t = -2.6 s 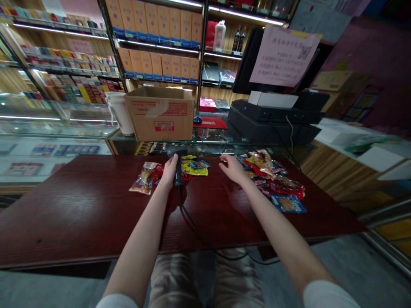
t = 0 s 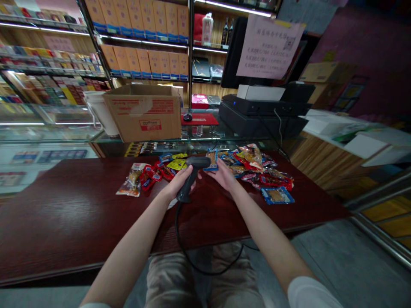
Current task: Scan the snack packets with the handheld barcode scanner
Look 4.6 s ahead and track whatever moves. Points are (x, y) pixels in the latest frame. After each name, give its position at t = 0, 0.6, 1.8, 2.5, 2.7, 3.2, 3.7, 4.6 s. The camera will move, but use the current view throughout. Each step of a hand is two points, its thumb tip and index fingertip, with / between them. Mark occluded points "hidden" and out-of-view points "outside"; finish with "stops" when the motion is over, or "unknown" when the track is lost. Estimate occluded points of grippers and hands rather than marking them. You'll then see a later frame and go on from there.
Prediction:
black handheld barcode scanner: (191, 174) hidden (169, 168) (188, 172) (188, 173) (179, 168) (166, 165) (167, 166)
blue-edged snack packet: (211, 160) (253, 155) (257, 155) (257, 155) (257, 155) hidden hidden hidden
yellow snack packet: (177, 164) (177, 164) (201, 162) (215, 163) (215, 164) (246, 144) (262, 163) (284, 187)
yellow snack packet: (175, 164) (175, 164) (175, 164) (175, 164) (175, 164) (175, 164) (175, 164) (187, 161)
right hand: (215, 159)/(212, 158) (246, 157)/(247, 152) (205, 165)/(211, 159) (213, 167)/(215, 157) (212, 167)/(214, 158) (244, 148)/(243, 142) (238, 151)/(242, 143) (187, 165)/(192, 161)

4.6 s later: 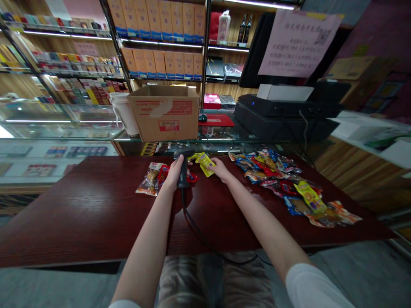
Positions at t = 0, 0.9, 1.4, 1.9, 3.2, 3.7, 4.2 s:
black handheld barcode scanner: (184, 167) (207, 176) (205, 172) (185, 166) (165, 161) (170, 166) (196, 169)
yellow snack packet: (205, 163) (229, 169) (228, 170) (283, 142) (284, 169) stops
yellow snack packet: (193, 157) (193, 157) (193, 157) (193, 157) (200, 164) (206, 171) (238, 161)
left hand: (183, 153)/(189, 161) (209, 165)/(218, 174) (206, 163)/(214, 172) (188, 153)/(192, 163) (166, 152)/(167, 158) (174, 155)/(174, 162) (199, 158)/(203, 168)
right hand: (203, 166)/(208, 163) (225, 175)/(229, 169) (225, 175)/(228, 169) (281, 148)/(284, 141) (202, 167)/(206, 164) (203, 174)/(208, 166) (230, 164)/(234, 159)

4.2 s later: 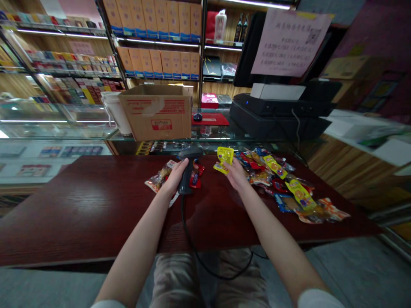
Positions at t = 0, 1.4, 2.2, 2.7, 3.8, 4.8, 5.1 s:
black handheld barcode scanner: (187, 168) (178, 164) (169, 165) (178, 166) (198, 173) (180, 170) (179, 167)
yellow snack packet: (224, 159) (272, 154) (292, 175) stops
red snack packet: (196, 177) (196, 177) (188, 177) (194, 176) (217, 174) (279, 170) (276, 177)
left hand: (190, 157)/(195, 167) (179, 153)/(184, 161) (174, 151)/(176, 162) (181, 153)/(185, 164) (205, 168)/(202, 176) (187, 159)/(186, 167) (182, 153)/(185, 164)
right hand: (222, 162)/(227, 157) (270, 152)/(276, 145) (194, 171)/(200, 167) (206, 173)/(210, 165) (224, 163)/(221, 161) (281, 154)/(276, 153) (241, 157)/(238, 154)

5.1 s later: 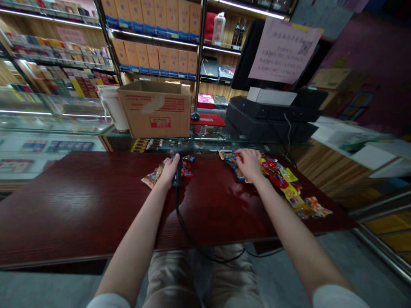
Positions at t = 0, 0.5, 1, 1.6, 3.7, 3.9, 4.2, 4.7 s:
black handheld barcode scanner: (178, 165) (167, 161) (169, 161) (192, 169) (171, 163) (174, 164) (190, 168) (196, 175)
blue-edged snack packet: (189, 158) (184, 157) (198, 158) (220, 160) (269, 168) stops
red snack packet: (187, 169) (187, 169) (187, 169) hidden (206, 167) (212, 164) (222, 159) (220, 158)
left hand: (181, 151)/(183, 162) (168, 149)/(172, 158) (171, 146)/(175, 157) (197, 158)/(203, 169) (172, 150)/(178, 156) (178, 152)/(182, 159) (197, 162)/(197, 168) (205, 167)/(205, 179)
right hand: (238, 157)/(235, 153) (189, 160)/(189, 158) unknown

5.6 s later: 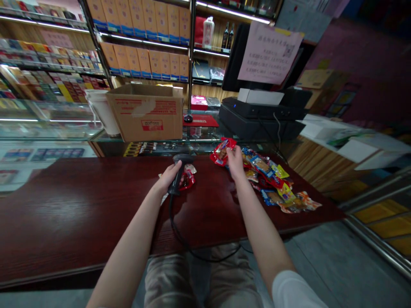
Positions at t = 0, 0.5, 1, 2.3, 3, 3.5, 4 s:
black handheld barcode scanner: (179, 171) (188, 171) hidden (191, 174) stops
red snack packet: (223, 151) (268, 163) (271, 175) stops
red snack packet: (188, 180) (188, 180) (191, 176) (207, 178) (208, 179) (209, 178) hidden
left hand: (185, 159)/(186, 171) (190, 160)/(195, 171) unknown
right hand: (227, 146)/(226, 143) (269, 156)/(273, 151) (203, 175)/(207, 173) (212, 165)/(215, 167) stops

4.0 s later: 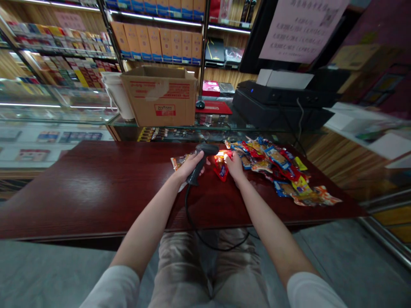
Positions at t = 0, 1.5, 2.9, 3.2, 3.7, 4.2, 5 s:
black handheld barcode scanner: (200, 161) hidden (203, 159) (208, 161) (252, 163) (296, 178) (243, 166)
clear packet of brown snack with white label: (182, 161) (218, 159) (266, 149) (264, 149) (264, 149) (242, 149) (205, 149)

